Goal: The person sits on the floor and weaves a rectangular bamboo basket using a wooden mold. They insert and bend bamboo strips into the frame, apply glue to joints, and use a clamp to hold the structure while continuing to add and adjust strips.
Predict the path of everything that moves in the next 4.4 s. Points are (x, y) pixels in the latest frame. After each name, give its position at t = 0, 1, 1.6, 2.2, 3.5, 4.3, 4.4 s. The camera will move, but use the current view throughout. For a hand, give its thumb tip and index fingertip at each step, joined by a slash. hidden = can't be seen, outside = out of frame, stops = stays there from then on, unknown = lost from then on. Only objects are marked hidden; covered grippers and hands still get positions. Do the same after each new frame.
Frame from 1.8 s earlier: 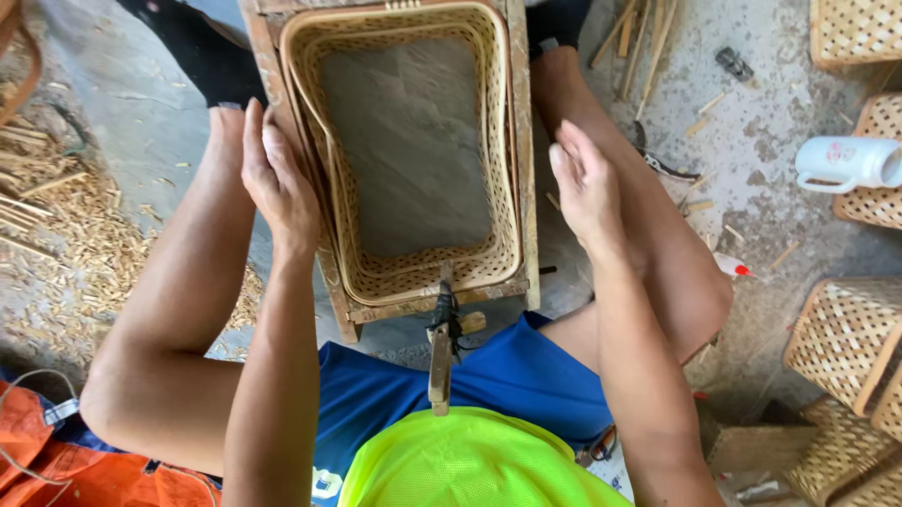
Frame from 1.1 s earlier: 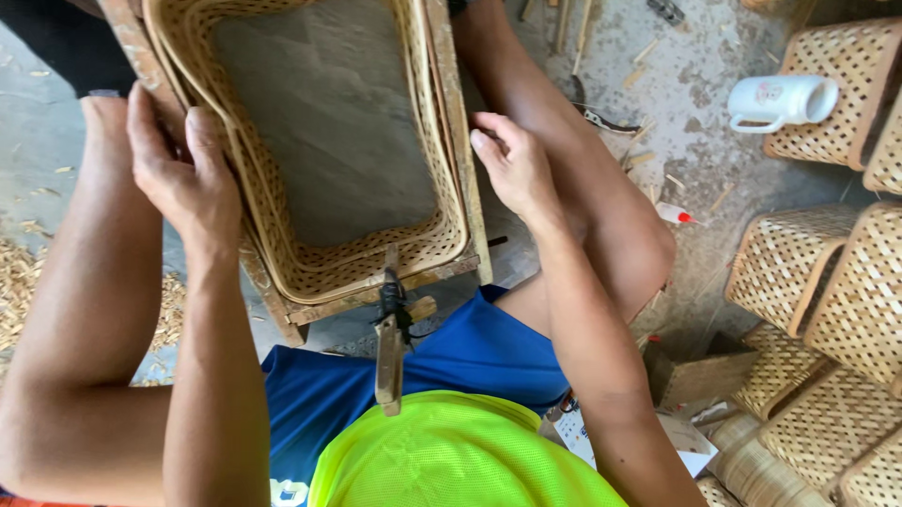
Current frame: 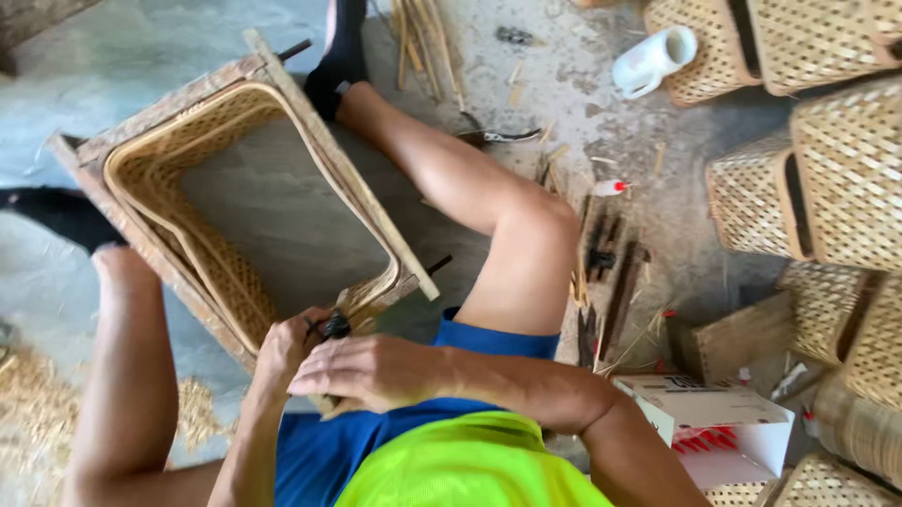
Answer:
wooden mold with woven basket: (254, 218) (283, 201) (244, 213) (245, 210) (202, 187) stops
thin bamboo strip: hidden (543, 214) (581, 125) (318, 220) (309, 204) (317, 201) (322, 184)
left hand: (325, 324)/(331, 309) (313, 297)/(319, 287) (322, 326)/(326, 305) (350, 332)/(334, 308) (177, 104)/(212, 118) (194, 86)/(222, 101) (228, 114)/(247, 133)
right hand: (334, 419)/(293, 384) (516, 287)/(526, 273) (565, 117)/(563, 120) (281, 96)/(276, 114) (207, 108)/(199, 83) (227, 103)/(221, 81) (243, 99)/(235, 77)

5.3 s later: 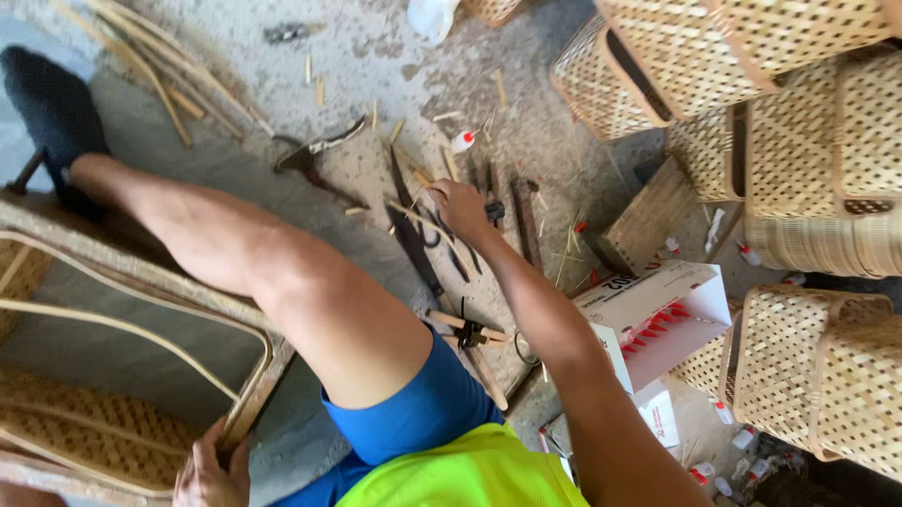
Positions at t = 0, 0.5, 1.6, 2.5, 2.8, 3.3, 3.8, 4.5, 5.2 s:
wooden mold with woven basket: (106, 352) (85, 335) (11, 383) (24, 392) (4, 383) outside (18, 401) (27, 420) (38, 387)
thin bamboo strip: (120, 324) (120, 324) (105, 370) (103, 362) (94, 370) (37, 387) stops
flat bamboo strip: (430, 190) (441, 131) (134, 381) (50, 348) stops
rectangular bamboo rim hoop: outside outside outside outside outside outside outside (36, 432) (55, 429)
left hand: (246, 442)/(216, 423) (240, 438)/(205, 417) (236, 449)/(205, 438) (235, 457)/(205, 445) (225, 445)/(207, 446) (203, 423)/(207, 436) (96, 458)/(89, 459) (1, 436)/outside (30, 405)/outside
right hand: (439, 183)/(438, 181) (441, 146)/(446, 150) outside outside (3, 327)/outside (162, 291)/(167, 243) (134, 292)/(136, 237) outside/(1, 422) (152, 252)/(145, 239)

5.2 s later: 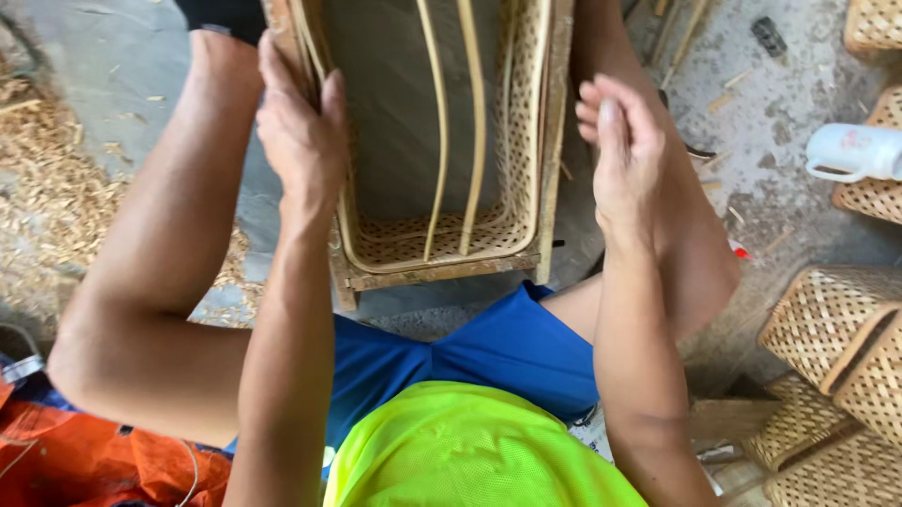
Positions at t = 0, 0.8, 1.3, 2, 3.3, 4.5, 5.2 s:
wooden mold with woven basket: (430, 106) (426, 118) (406, 136) stops
thin bamboo strip: (443, 120) (443, 120) (446, 169) hidden hidden hidden hidden
flat bamboo strip: (479, 113) (468, 99) (457, 120) hidden hidden hidden hidden
rectangular bamboo rim hoop: (331, 120) (318, 112) (321, 118) (301, 108) (438, 333) (468, 442) (493, 202)
left hand: (337, 83)/(261, 36) (329, 122)/(242, 56) (330, 120)/(244, 55) (312, 118)/(300, 115) (411, 448)/(404, 426) outside (326, 193)/(331, 143)
right hand: (605, 107)/(593, 85) (437, 47)/(438, 56) (434, 78)/(434, 66) (760, 197)/(763, 188) (516, 397)/(502, 385) (535, 471)/(500, 488) outside

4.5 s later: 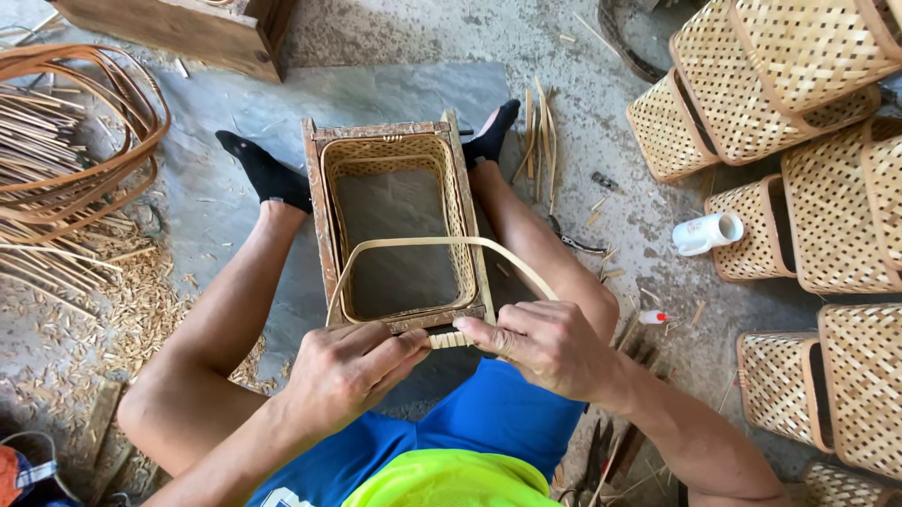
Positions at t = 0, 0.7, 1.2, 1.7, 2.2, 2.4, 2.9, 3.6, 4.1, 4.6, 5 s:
rectangular bamboo rim hoop: (437, 289) (447, 247) (456, 263) (481, 276) (452, 295) (386, 280) (433, 282) (431, 293) (429, 292) (418, 297) (415, 299)
small glue bottle with red tip: (653, 317) (653, 317) (653, 317) (653, 317) (653, 317) (653, 317) (626, 306) (603, 300) (482, 265) (474, 247) (470, 248)
left hand: (422, 354)/(416, 338) (350, 245)/(352, 225) (370, 264)/(369, 234) (368, 270)/(371, 240) (368, 256)/(371, 238) (343, 241)/(346, 233) (378, 218)/(384, 199) (402, 248)/(415, 219) (403, 253)/(402, 242) (400, 255)/(401, 247) (399, 258)/(399, 249)
right hand: (487, 344)/(459, 317) (513, 438)/(478, 409) (562, 257)/(569, 226) (580, 247)/(592, 216) (560, 272)/(564, 249) (586, 301)/(576, 294) (611, 303)/(624, 304) (581, 317)/(600, 292) (463, 287)/(476, 259) (461, 267)/(470, 248) (459, 267)/(468, 246)

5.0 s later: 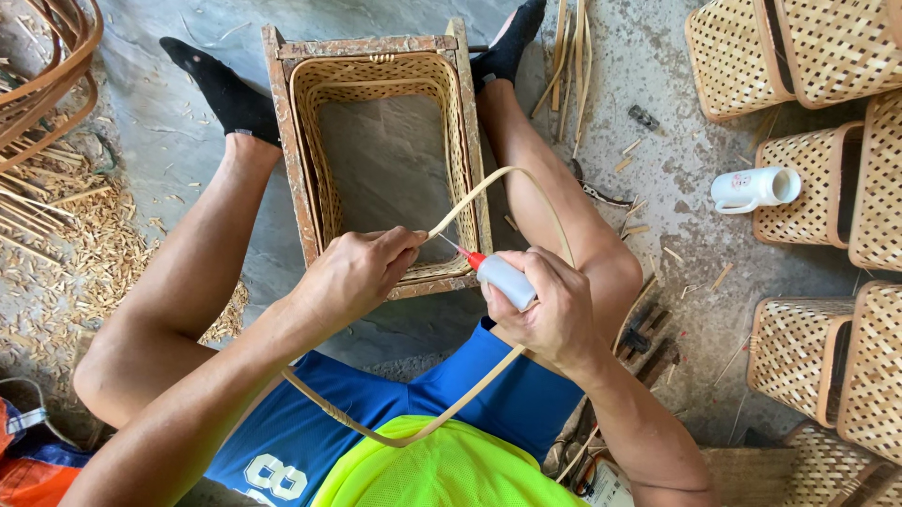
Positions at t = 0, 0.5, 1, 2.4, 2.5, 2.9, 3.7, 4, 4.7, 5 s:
rectangular bamboo rim hoop: (430, 307) (426, 308) (419, 314) (419, 318) (435, 327) (483, 321) (499, 289) (479, 364) (397, 372) (389, 350)
small glue bottle with red tip: (505, 280) (503, 282) (497, 273) (519, 271) (566, 259) (734, 263) (731, 300) stops
left hand: (415, 256)/(416, 242) (414, 259)/(416, 244) (417, 262)/(420, 246) (413, 255)/(402, 249) (410, 251)/(409, 232) (414, 241)/(403, 231) (371, 238)/(367, 224) (396, 272)/(393, 248) (362, 227)/(351, 209) (350, 216)/(340, 198)
right hand: (487, 283)/(502, 258) (490, 284)/(502, 261) (488, 278)/(495, 253) (506, 274)/(512, 248) (552, 270)/(560, 239) (710, 261)/(723, 249) (649, 264)/(668, 261) (707, 233)/(747, 213) (504, 199)/(499, 162) (491, 180)/(492, 127)

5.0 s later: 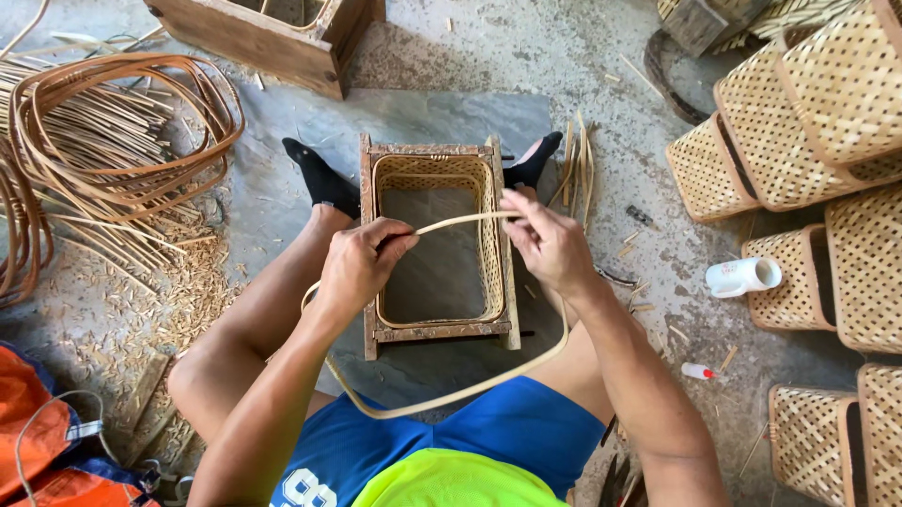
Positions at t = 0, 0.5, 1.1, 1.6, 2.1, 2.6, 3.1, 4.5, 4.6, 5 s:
rectangular bamboo rim hoop: (437, 313) (325, 290) (87, 421) outside outside hidden hidden hidden hidden hidden
rectangular bamboo rim hoop: hidden hidden hidden hidden outside (283, 195) (359, 152) (475, 221) (474, 225) (488, 207)
left hand: (414, 241)/(408, 232) (272, 263)/(271, 258) (13, 474)/(47, 462) outside outside (176, 205)/(191, 210) (250, 159)/(246, 132) (503, 284)/(510, 280) (501, 288)/(505, 282) (381, 160)/(399, 131)
right hand: (506, 228)/(506, 193) (480, 171)/(478, 133) (492, 204)/(488, 199) (482, 187)/(477, 185) (459, 199)/(455, 196) (414, 219)/(408, 197) (469, 221)/(461, 200) (570, 225)/(580, 217) (578, 214)/(582, 209) (594, 218)/(606, 179)

